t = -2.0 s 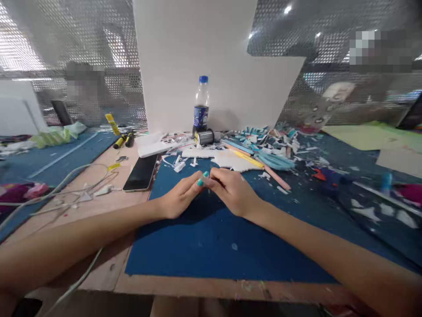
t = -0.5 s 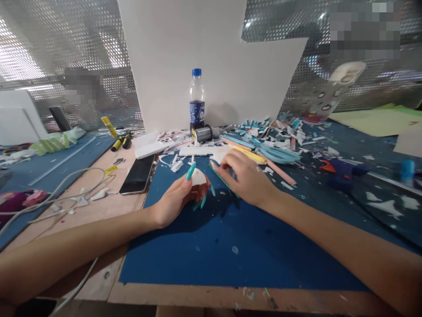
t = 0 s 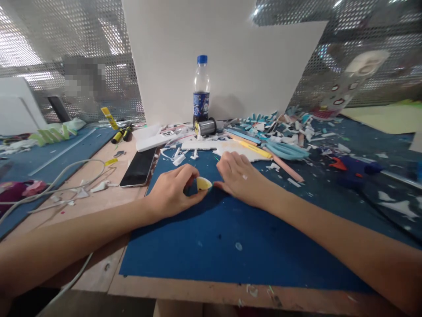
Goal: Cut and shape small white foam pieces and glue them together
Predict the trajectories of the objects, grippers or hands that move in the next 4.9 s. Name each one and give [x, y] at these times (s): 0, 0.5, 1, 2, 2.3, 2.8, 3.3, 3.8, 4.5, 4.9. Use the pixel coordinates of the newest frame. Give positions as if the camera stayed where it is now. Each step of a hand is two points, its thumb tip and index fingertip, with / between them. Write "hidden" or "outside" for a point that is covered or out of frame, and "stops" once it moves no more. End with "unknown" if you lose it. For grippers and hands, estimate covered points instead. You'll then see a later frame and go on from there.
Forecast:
small yellow triangular foam piece: [204, 184] [202, 181] [205, 174] [211, 194] [211, 195] [207, 197] stops
yellow marker: [251, 147] [251, 147] [251, 147] [249, 146] [253, 150] [252, 145] [228, 188] [307, 163] [242, 180] [238, 185]
clear marker cap: hidden hidden hidden hidden hidden [233, 145] [195, 190] [193, 185] [192, 180] [196, 186]
left hand: [203, 187]/[195, 183] [202, 183]/[203, 174] [200, 180]/[205, 161] [201, 193]/[220, 180] [205, 198]/[215, 187] [211, 209]/[202, 185] [201, 196]/[193, 197] [189, 186]/[186, 193] [208, 210]/[192, 190] [206, 207]/[196, 192]
right hand: [211, 181]/[216, 173] [213, 176]/[211, 183] [214, 171]/[209, 178] [245, 150]/[246, 141] [247, 151]/[247, 142] [233, 153]/[240, 148] [221, 174]/[227, 203] [340, 133]/[346, 183] [230, 169]/[231, 185] [223, 176]/[230, 191]

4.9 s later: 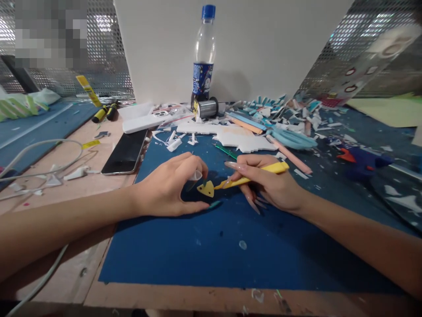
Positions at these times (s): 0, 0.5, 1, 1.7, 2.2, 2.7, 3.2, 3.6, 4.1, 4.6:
yellow marker: [253, 176] [252, 178] [252, 183] [249, 184] [247, 185] [251, 174] [254, 174] [253, 174] [256, 173] [257, 166]
left hand: [207, 200]/[196, 184] [194, 196]/[197, 185] [189, 194]/[197, 184] [185, 196]/[196, 185] [185, 194]/[198, 185] [185, 194]/[197, 185] [205, 204]/[197, 183] [204, 202]/[199, 185] [207, 204]/[199, 184] [204, 194]/[201, 179]
right hand: [232, 165]/[237, 182] [231, 165]/[239, 183] [230, 171]/[240, 190] [226, 171]/[236, 192] [227, 171]/[230, 190] [233, 157]/[231, 179] [233, 156]/[232, 179] [233, 156]/[231, 179] [235, 155]/[232, 178] [244, 146]/[239, 167]

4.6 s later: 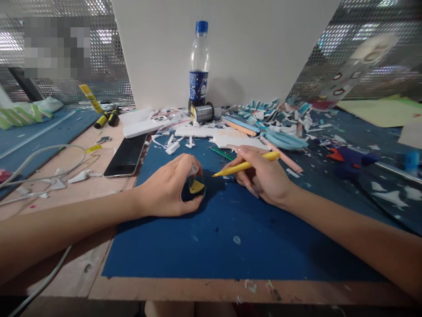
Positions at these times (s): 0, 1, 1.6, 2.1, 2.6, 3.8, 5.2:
small yellow triangular foam piece: [196, 187] [200, 178] [202, 178] [204, 178] [204, 178] [199, 178] [194, 173]
yellow marker: [247, 165] [255, 167] [234, 179] [232, 199] [214, 222] [207, 202] [269, 119]
clear marker cap: [193, 171] hidden [195, 178] [194, 194] hidden [172, 198] hidden
left hand: [200, 193]/[197, 179] [195, 191]/[189, 181] [198, 193]/[193, 184] [205, 215]/[192, 199] [185, 224]/[193, 191] [175, 148]/[186, 166] [198, 169]/[199, 154]
right hand: [236, 147]/[232, 167] [243, 158]/[247, 168] [229, 176]/[223, 180] [236, 202]/[250, 218] [212, 223]/[237, 230] [206, 206]/[220, 221] [263, 130]/[269, 120]

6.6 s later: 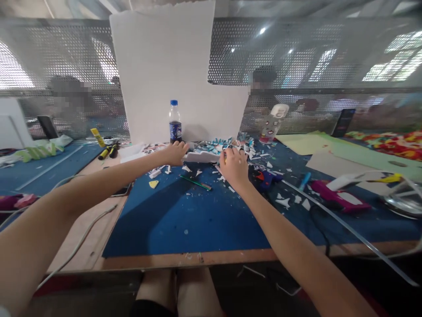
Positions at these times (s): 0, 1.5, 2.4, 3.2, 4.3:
green craft knife: [196, 182] [199, 172] [197, 166] [229, 154] [200, 169]
white foam sheet with orange marks: [202, 157] [184, 210] [174, 202] [179, 198] [174, 201]
left hand: [187, 158]/[188, 151] [146, 212]/[155, 196] [168, 235]/[164, 184] [166, 167]/[189, 176] [156, 244]/[171, 190]
right hand: [218, 156]/[223, 148] [201, 179]/[201, 173] [196, 172]/[196, 177] [230, 150]/[235, 168] [199, 173]/[198, 164]

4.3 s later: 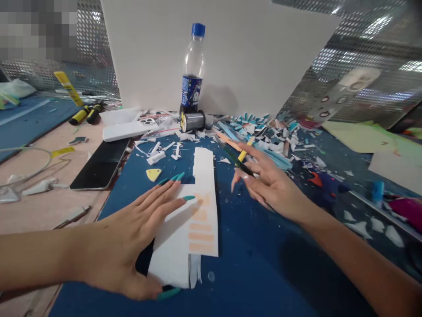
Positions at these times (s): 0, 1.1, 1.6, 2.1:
green craft knife: [240, 164] [255, 176] [242, 171] [243, 194]
right hand: [240, 173]/[233, 153] [246, 171]/[232, 172] [243, 168]/[237, 155] [271, 158]/[262, 198]

